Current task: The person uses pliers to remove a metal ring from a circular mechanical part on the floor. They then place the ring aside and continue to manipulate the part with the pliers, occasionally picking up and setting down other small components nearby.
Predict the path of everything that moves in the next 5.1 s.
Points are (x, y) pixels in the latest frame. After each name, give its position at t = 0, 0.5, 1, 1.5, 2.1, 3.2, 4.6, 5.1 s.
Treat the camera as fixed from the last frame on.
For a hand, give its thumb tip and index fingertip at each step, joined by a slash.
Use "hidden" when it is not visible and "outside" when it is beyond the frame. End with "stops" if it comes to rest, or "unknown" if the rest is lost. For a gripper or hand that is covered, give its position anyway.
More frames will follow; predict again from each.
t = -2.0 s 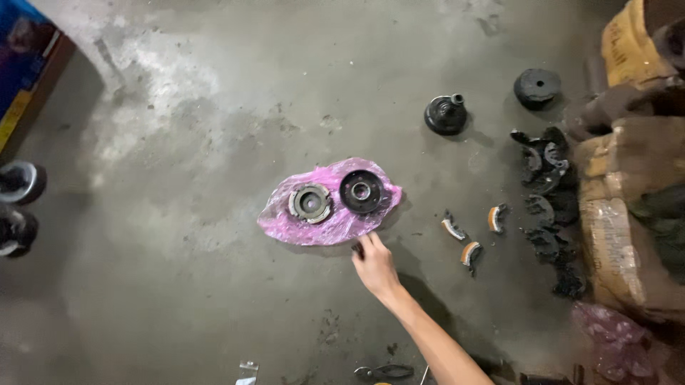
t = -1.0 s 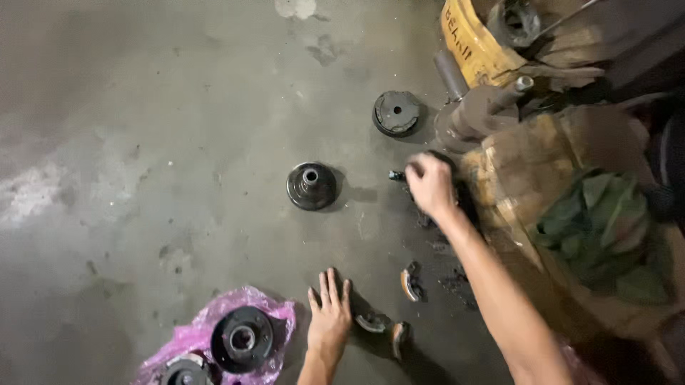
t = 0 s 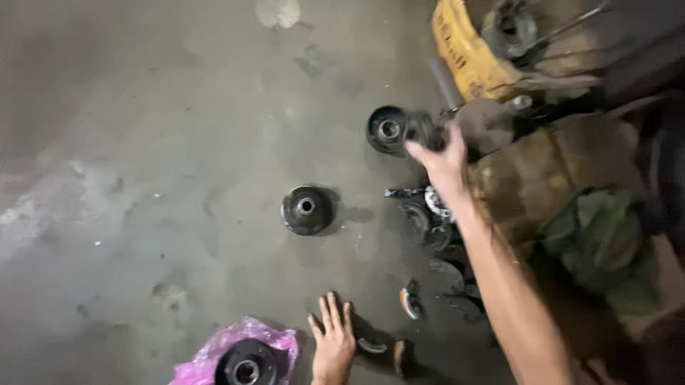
dark round clutch shoe assembly: (424, 133) outside outside outside outside outside outside outside
left hand: (347, 328)/(347, 303) outside outside outside outside outside outside outside
right hand: (409, 143)/(426, 125) outside outside outside outside outside outside outside

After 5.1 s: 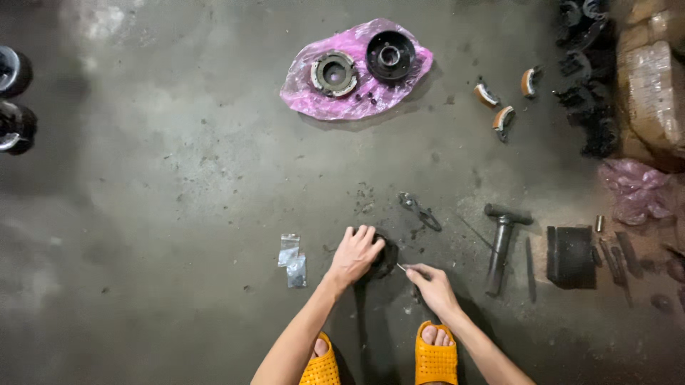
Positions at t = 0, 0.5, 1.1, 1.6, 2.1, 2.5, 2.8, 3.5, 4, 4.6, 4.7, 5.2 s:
black-handled screwdriver: (422, 282) (431, 312) (417, 287) (421, 260) (423, 244) (423, 242) (414, 269) (424, 273) (434, 274) (416, 281) (417, 272) (421, 261)
left hand: (376, 247)/(376, 244) (342, 225)/(351, 215) (383, 281)/(361, 240) (381, 287)/(365, 245) (379, 261)/(367, 237) (382, 247)/(376, 243) (378, 246)/(374, 242) (378, 245)/(376, 245) (339, 222)/(344, 209) (381, 283)/(363, 240) stops
right hand: (410, 271)/(403, 270) (429, 285)/(418, 284) (404, 286)/(403, 269) (397, 262)/(391, 250) (397, 259)/(392, 248) (399, 254)/(393, 247) (394, 248)/(391, 249) (414, 266)/(411, 272) (422, 268)/(420, 270) (403, 272)/(400, 262) (402, 264)/(398, 256) (397, 258)/(392, 249)

